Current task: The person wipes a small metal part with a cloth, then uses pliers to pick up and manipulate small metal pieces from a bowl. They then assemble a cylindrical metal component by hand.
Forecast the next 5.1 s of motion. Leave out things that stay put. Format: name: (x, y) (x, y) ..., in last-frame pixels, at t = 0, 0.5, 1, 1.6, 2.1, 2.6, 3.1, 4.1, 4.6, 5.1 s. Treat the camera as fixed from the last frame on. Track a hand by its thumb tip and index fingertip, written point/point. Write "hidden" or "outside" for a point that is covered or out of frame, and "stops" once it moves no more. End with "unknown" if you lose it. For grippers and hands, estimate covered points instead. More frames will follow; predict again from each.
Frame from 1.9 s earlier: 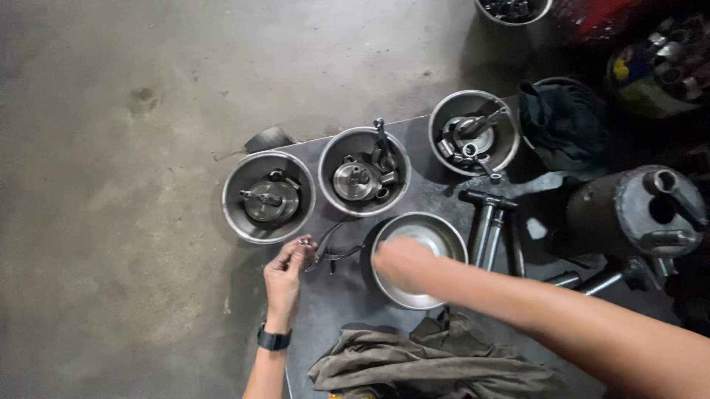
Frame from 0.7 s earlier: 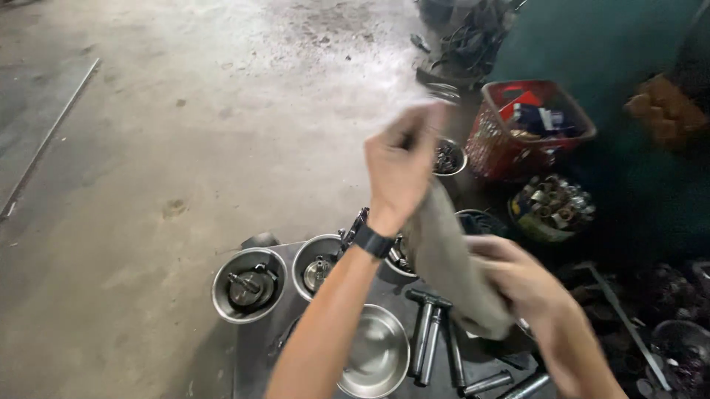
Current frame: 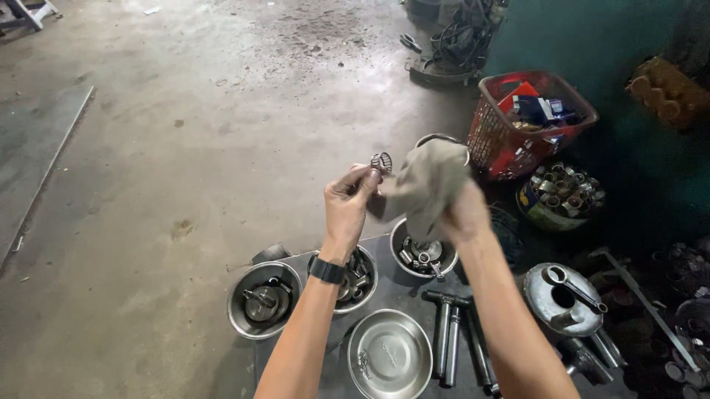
grey-green cloth rag: (427, 186) (409, 219) (404, 219) (418, 209) (406, 216) (398, 202) (419, 214) (412, 204) (414, 198) (390, 187)
small cylindrical metal bearing cage: (382, 163) (398, 180) hidden hidden (394, 169) (372, 165) (389, 169) (332, 173) (309, 175) (342, 150)
left hand: (377, 175)/(383, 170) (396, 195)/(398, 188) (390, 196)/(390, 172) (398, 168)/(393, 156) (392, 182)/(393, 181) (364, 162)/(370, 166) (378, 176)/(380, 180) (334, 171)/(349, 171) (340, 169)/(335, 161) (374, 155)/(383, 143)
right hand: (447, 169)/(436, 163) (419, 175)/(408, 175) (407, 178)/(396, 176) (424, 171)/(418, 159) (405, 171)/(396, 171) (388, 182)/(382, 165) (405, 171)/(396, 169) (482, 146)/(424, 141) (453, 156)/(442, 152) (415, 186)/(415, 161)

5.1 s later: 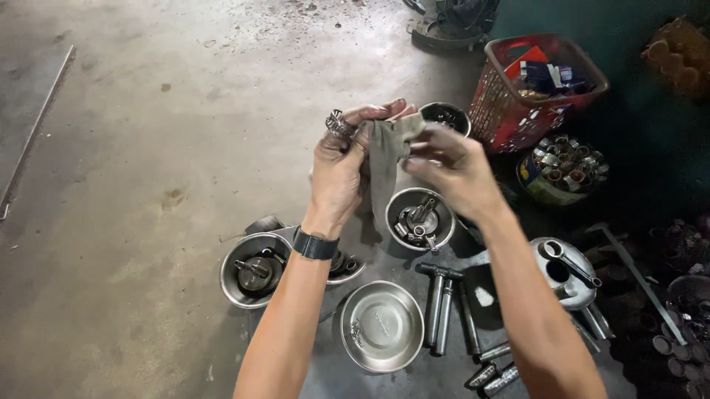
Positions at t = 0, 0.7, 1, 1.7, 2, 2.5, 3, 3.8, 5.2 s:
grey-green cloth rag: (386, 161) (394, 173) (388, 174) (386, 227) (415, 183) (439, 186) (409, 186) (392, 233) (413, 208)
small cylindrical metal bearing cage: (336, 122) (295, 117) (306, 113) (323, 140) (322, 144) (355, 140) (382, 162) hidden (394, 169)
left hand: (370, 128)/(380, 114) (335, 123)/(331, 104) (346, 116)/(344, 95) (344, 138)/(353, 139) (338, 144)/(336, 145) (367, 156)/(368, 143) (381, 170)/(381, 170) (384, 174)/(383, 172) (394, 176)/(395, 176)
right hand: (413, 162)/(414, 135) (476, 127)/(476, 119) (432, 167)/(422, 161) (466, 134)/(423, 121) (440, 152)/(434, 127) (482, 132)/(468, 115) (406, 182)/(417, 158) (399, 170)/(402, 157) (414, 175)/(412, 159)

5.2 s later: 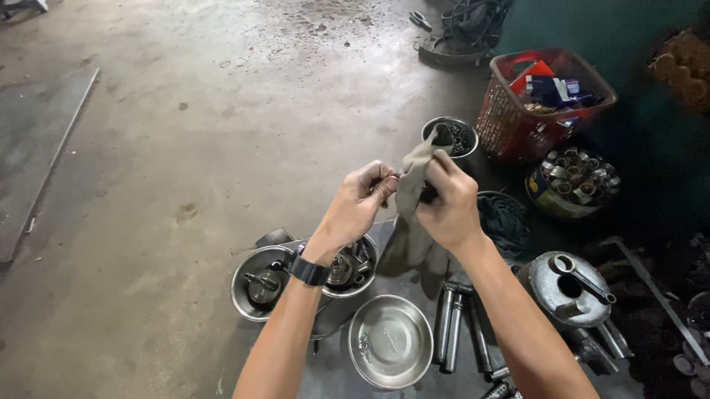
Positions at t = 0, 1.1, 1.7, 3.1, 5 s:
grey-green cloth rag: (415, 216) (419, 230) (405, 206) (407, 229) hidden
small cylindrical metal bearing cage: (396, 177) (409, 174) (368, 165) (393, 160) hidden
left hand: (396, 184)/(397, 184) (400, 183)/(401, 179) (358, 153)/(366, 163) (389, 174)/(391, 144) unknown
right hand: (416, 183)/(413, 168) (420, 178)/(412, 169) (409, 177)/(412, 149) (437, 154)/(429, 144) unknown

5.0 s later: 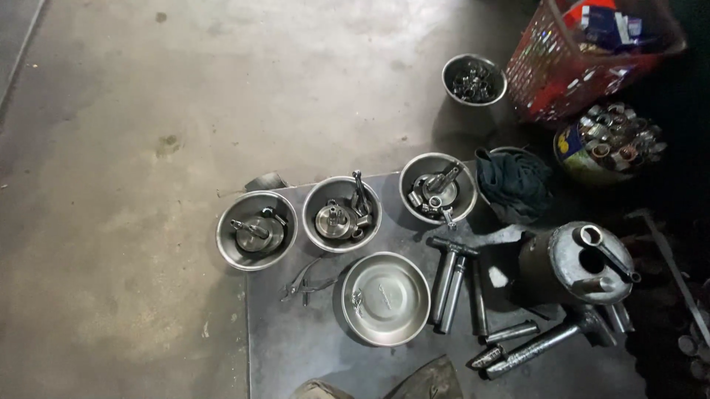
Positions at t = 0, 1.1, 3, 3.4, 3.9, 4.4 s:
small cylindrical metal bearing cage: hidden hidden hidden (325, 271) (352, 279) (359, 286)

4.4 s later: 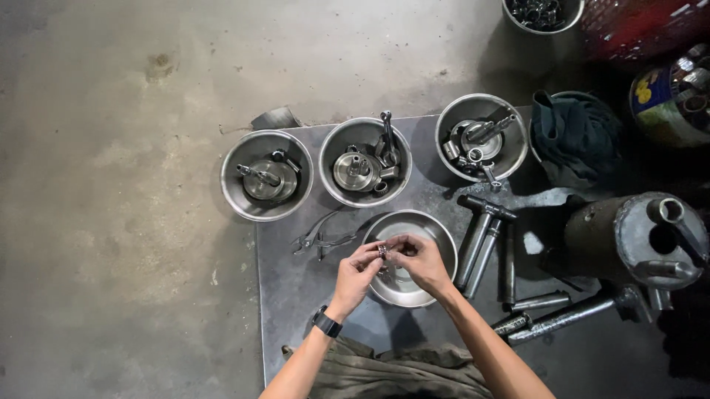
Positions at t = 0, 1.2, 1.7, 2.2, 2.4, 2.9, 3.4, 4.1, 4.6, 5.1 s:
small cylindrical metal bearing cage: (382, 252) (370, 240) (378, 242) (382, 242) (382, 242) (380, 242) (376, 242) (385, 245) (378, 240) (389, 245)
left hand: (379, 261)/(387, 253) (366, 248)/(373, 241) (375, 252)/(381, 243) (379, 253)/(385, 244) (379, 252)/(384, 244) (378, 251)/(383, 243) (374, 249)/(379, 243) (383, 256)/(388, 248) (377, 247)/(381, 241) (387, 257)/(392, 250)
right hand: (390, 255)/(388, 244) (384, 269)/(386, 261) (388, 248)/(386, 242) (391, 248)/(391, 244) (391, 248)/(391, 244) (396, 245)/(393, 243) (399, 252)/(397, 248) (394, 249)/(396, 255) (403, 265)/(405, 260) (397, 249)/(394, 246)

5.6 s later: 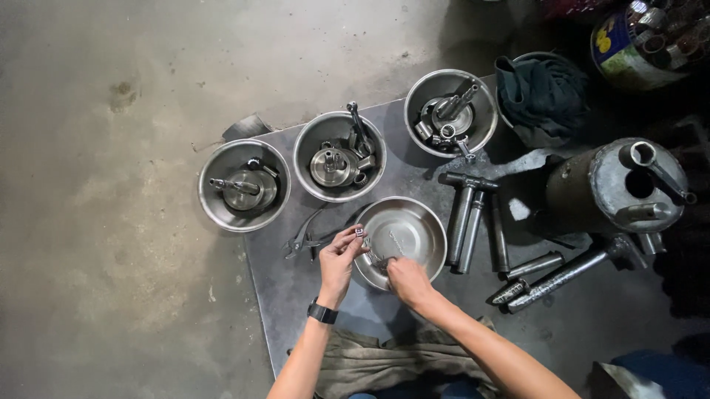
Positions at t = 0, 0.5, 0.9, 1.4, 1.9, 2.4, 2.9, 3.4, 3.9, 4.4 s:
small cylindrical metal bearing cage: (361, 232) (366, 239) (374, 240) (361, 232) (368, 236) (374, 246) (411, 251) (392, 239) (373, 226) (372, 228)
metal pliers: (305, 238) (305, 238) (305, 238) (305, 238) (305, 238) (305, 238) (316, 252) (346, 210) (396, 228) (393, 232)
left hand: (358, 238)/(363, 231) (368, 248)/(371, 238) (374, 253)/(378, 243) (358, 238)/(363, 231) (370, 248)/(371, 236) (374, 254)/(378, 245) (417, 269)/(418, 266) (383, 252)/(387, 250) (368, 229)/(375, 225) (370, 230)/(376, 227)
right hand: (396, 275)/(398, 274) (387, 240)/(388, 235) (380, 245)/(382, 242) (388, 258)/(389, 255) (390, 238)/(384, 234) (374, 240)/(377, 240) (319, 259)/(293, 235) (349, 235)/(363, 214) (406, 241)/(412, 231) (402, 245)/(409, 239)

